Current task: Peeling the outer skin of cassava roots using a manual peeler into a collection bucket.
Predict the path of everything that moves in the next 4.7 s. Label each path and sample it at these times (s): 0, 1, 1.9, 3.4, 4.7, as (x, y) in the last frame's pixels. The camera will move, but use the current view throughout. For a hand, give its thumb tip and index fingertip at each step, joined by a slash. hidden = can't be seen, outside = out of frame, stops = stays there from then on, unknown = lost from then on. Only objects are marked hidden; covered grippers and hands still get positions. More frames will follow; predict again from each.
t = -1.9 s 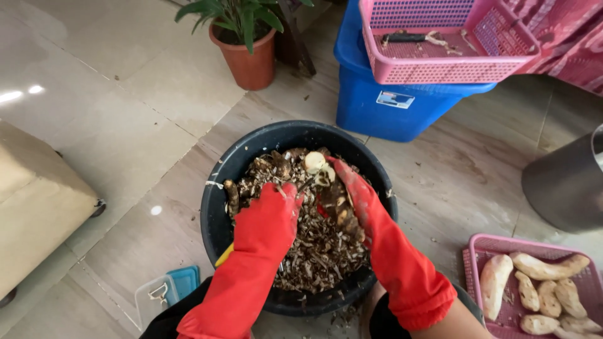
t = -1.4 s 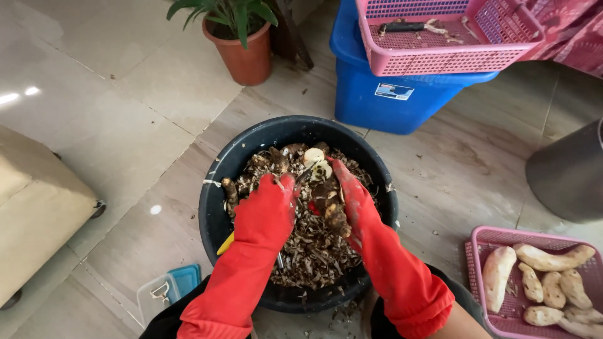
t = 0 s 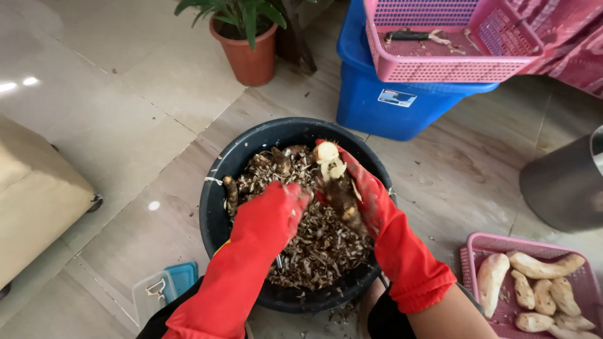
yellow-handled peeler knife: (278, 207) (281, 202) (286, 214) (300, 215) (291, 209)
left hand: (306, 209)/(294, 202) (302, 201)/(292, 195) (304, 212)/(304, 196) (320, 207)/(315, 184) (302, 209)/(305, 175)
right hand: (344, 154)/(330, 146) (342, 150)/(323, 140) (337, 147)/(316, 142) (352, 147)/(329, 146) (350, 147)/(337, 156)

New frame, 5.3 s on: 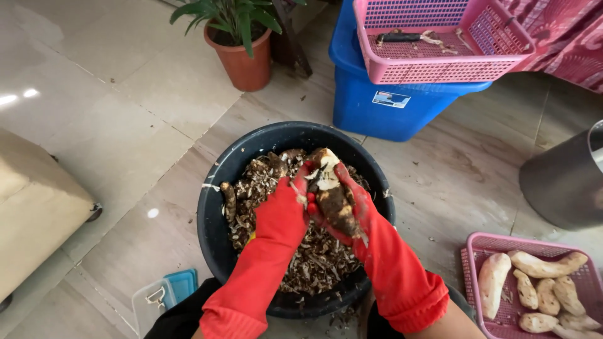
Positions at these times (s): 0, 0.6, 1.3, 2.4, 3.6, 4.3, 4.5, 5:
partly peeled brown cassava root: (334, 193) (328, 182) (316, 187) (317, 185) (321, 183) (328, 179) (327, 178) (326, 183)
yellow-handled peeler knife: (292, 197) (288, 189) (287, 194) (295, 195) (305, 211) (309, 216) (311, 217) (304, 204)
left hand: (314, 201)/(309, 162) (302, 193)/(285, 184) (296, 184)/(283, 182) (331, 206)/(295, 179) (329, 210)/(306, 199) (340, 223)/(317, 207) (332, 217)/(313, 210) (334, 208)/(305, 196)
right hand: (333, 170)/(319, 182) (333, 160)/(319, 169) (311, 179)/(320, 163) (320, 171)/(313, 149) (330, 164)/(323, 159) (337, 162)/(323, 174) (340, 164)/(323, 173) (323, 168)/(316, 175)

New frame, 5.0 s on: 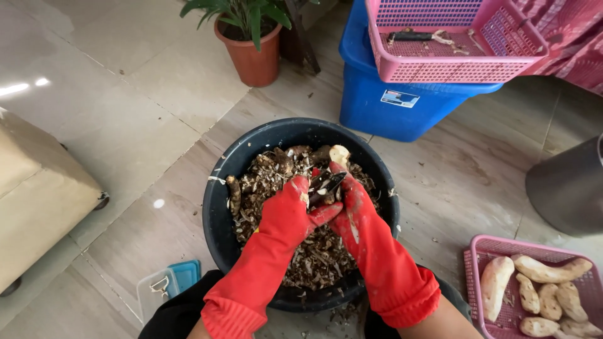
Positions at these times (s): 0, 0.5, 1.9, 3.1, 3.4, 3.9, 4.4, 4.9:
yellow-handled peeler knife: (311, 198) (314, 204) (308, 192) (321, 209) (321, 208) (315, 197) (321, 209) (318, 217)
left hand: (341, 202)/(312, 190) (331, 198)/(312, 184) (304, 179)/(300, 181) (323, 199)/(319, 197) (323, 199)/(319, 196) (322, 203)/(319, 198) (322, 219)/(326, 211) (322, 204)/(317, 200)
right hand: (332, 162)/(324, 169) (340, 170)/(330, 177) (327, 167)/(319, 171) (335, 163)/(328, 161) (334, 159)/(334, 150) (338, 165)/(335, 157) (335, 156)/(326, 161) (341, 156)/(328, 162)

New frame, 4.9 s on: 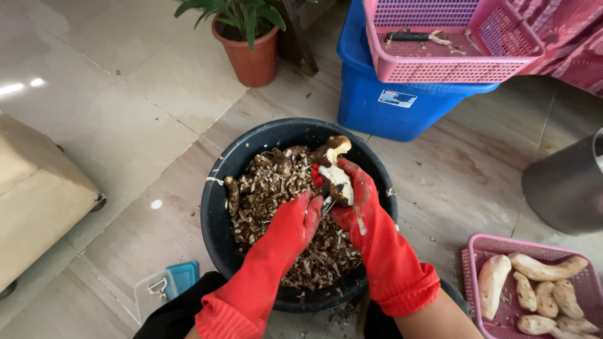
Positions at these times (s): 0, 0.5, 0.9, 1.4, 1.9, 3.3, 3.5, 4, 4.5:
partly peeled brown cassava root: (334, 172) (334, 175) (335, 179) (328, 179) (326, 188) (333, 180) stops
yellow-handled peeler knife: (316, 217) (324, 212) (325, 212) (304, 181) (301, 189) (313, 199) (307, 189) (313, 200) (319, 204)
left hand: (320, 204)/(315, 200) (329, 222)/(319, 223) (326, 215)/(320, 212) (300, 174)/(305, 182) (301, 182)/(300, 201) (331, 196)/(324, 186) (304, 182)/(308, 180) (314, 197)/(312, 187) (324, 212)/(327, 206)
right hand: (338, 156)/(326, 162) (342, 160)/(323, 166) (347, 169)/(328, 167) (325, 167)/(318, 170) (322, 176)/(313, 178) (326, 159)/(313, 174) (326, 163)/(316, 170) (334, 152)/(316, 167) (333, 159)/(322, 172)

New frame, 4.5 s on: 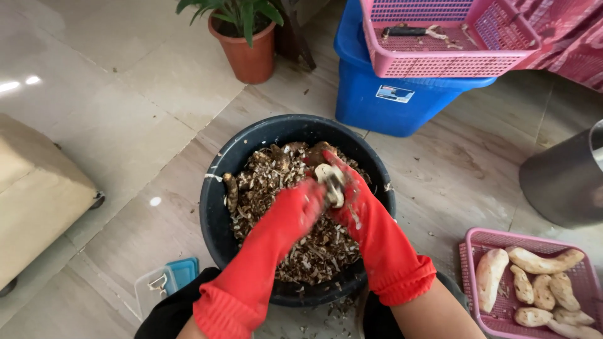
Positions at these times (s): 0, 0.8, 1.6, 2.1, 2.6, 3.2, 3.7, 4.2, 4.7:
yellow-handled peeler knife: (317, 200) (300, 185) (323, 204) (324, 219) (312, 202) (300, 182) (302, 202) (305, 190) (301, 186)
left hand: (322, 207)/(325, 202) (302, 178)/(300, 174) (326, 200)/(329, 216) (325, 210)/(320, 206) (314, 193)/(319, 189) (299, 171)/(292, 170) (311, 204)/(310, 205) (316, 190)/(310, 186) (305, 180)/(299, 176)
right hand: (330, 154)/(319, 168) (326, 161)/(316, 170) (361, 164)/(342, 149) (347, 150)/(337, 161) (332, 151)/(322, 168) (328, 162)/(324, 153) (331, 172)/(321, 160) (337, 164)/(330, 153) (339, 159)/(335, 149)

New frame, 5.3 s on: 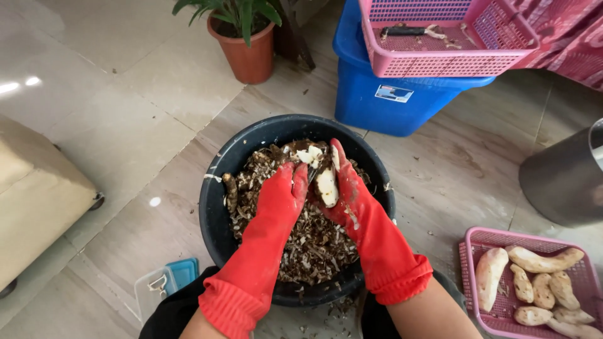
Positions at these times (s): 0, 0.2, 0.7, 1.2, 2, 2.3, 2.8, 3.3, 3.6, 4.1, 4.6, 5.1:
partly peeled brown cassava root: (322, 175) (327, 172) (326, 175) (319, 174) (337, 169) (333, 156) (335, 167) (326, 178) (320, 185) (323, 193) (315, 189) (312, 191)
yellow-handled peeler knife: (301, 186) (314, 203) (305, 193) (297, 182) (325, 214) (297, 189) (283, 191) (289, 180) (289, 179) (293, 184) (300, 192) (297, 186)
left hand: (303, 170)/(294, 169) (325, 194)/(328, 209) (311, 185)/(304, 180) (306, 174)/(297, 170) (338, 207)/(334, 207) (320, 190)/(311, 185) (281, 184)/(276, 178) (300, 175)/(281, 171) (296, 172)/(285, 168) (318, 195)/(284, 170) (321, 192)/(302, 187) (319, 191)/(297, 183)
right hand: (341, 151)/(340, 142) (336, 168)/(329, 145) (328, 144)/(315, 157) (320, 155)/(315, 152) (331, 157)/(324, 140) (344, 149)/(336, 133) (362, 139)/(340, 132) (349, 150)/(329, 137) (312, 167)/(291, 150) (314, 192)/(305, 170) (311, 165)/(312, 155) (311, 180)/(301, 173)

